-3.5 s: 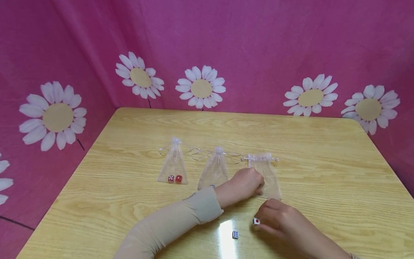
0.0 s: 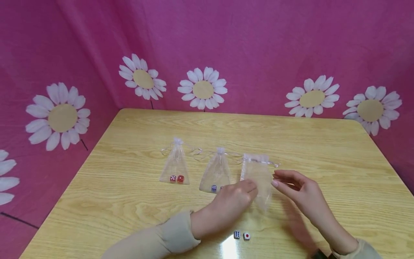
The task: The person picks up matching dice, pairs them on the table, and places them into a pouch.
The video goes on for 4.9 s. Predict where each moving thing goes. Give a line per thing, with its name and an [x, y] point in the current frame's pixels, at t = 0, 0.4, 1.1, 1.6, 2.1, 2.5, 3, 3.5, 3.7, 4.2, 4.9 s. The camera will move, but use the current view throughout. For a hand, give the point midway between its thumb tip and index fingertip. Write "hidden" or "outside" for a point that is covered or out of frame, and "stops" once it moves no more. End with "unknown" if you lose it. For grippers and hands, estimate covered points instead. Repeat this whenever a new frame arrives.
sheer white drawstring pouch: [257, 181] [256, 182] [259, 180] [258, 182] [254, 188] [251, 190] [244, 188] [241, 191] [240, 192] stops
left hand: [252, 189] [254, 191] [252, 192] [239, 168] [239, 165] [238, 169] [234, 171] [231, 175] [230, 179] [229, 180] [230, 183]
right hand: [273, 174] [265, 170] [265, 170] [266, 173] [262, 179] [259, 181] [260, 179] [259, 186] [259, 188] [259, 188] [259, 192]

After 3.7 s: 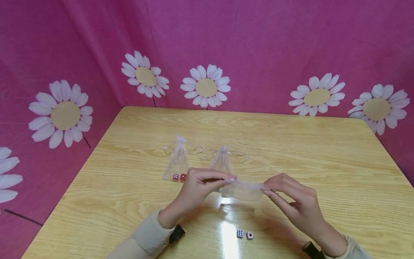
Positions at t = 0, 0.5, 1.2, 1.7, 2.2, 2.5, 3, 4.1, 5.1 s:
sheer white drawstring pouch: [244, 192] [244, 192] [244, 194] [245, 197] [250, 202] [255, 204] [257, 201] [255, 198] [256, 197]
sheer pouch with two blue dice: [221, 170] [221, 170] [221, 170] [221, 170] [221, 170] [220, 170] [216, 170] [213, 168] [213, 168]
left hand: [233, 178] [233, 179] [233, 183] [237, 188] [243, 194] [249, 197] [249, 192] [248, 187] [249, 186]
right hand: [263, 188] [264, 189] [264, 192] [262, 195] [265, 200] [267, 203] [273, 201] [274, 223] [250, 232]

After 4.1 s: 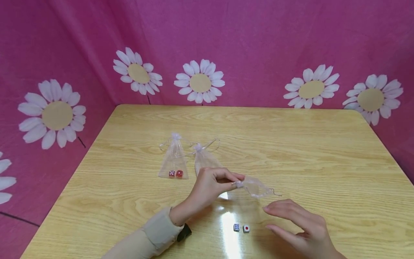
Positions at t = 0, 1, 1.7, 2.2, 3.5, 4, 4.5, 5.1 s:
white die with colored pips: [246, 228] [246, 228] [245, 229] [244, 231] [255, 191] [251, 184] stops
right hand: [267, 217] [245, 225] [245, 227] [243, 229] [264, 186] [264, 192] [244, 224] [237, 226]

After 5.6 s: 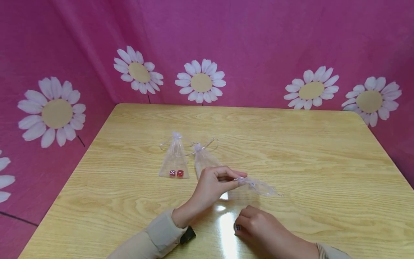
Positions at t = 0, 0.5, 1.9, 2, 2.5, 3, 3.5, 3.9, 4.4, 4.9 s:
sheer white drawstring pouch: [251, 191] [252, 190] [251, 190] [251, 190] [250, 188] [247, 184] [250, 182] stops
white die with colored pips: [237, 227] [246, 218] [236, 188] [236, 188] [236, 188] [234, 189] [239, 189] [240, 188] [240, 187] [243, 183]
left hand: [244, 178] [244, 179] [244, 178] [244, 178] [241, 175] [235, 171] [229, 166] [224, 164] [220, 161] [217, 159]
right hand: [236, 226] [246, 215] [267, 186] [268, 185] [267, 185] [271, 185] [276, 181] [279, 178] [286, 175] [294, 175]

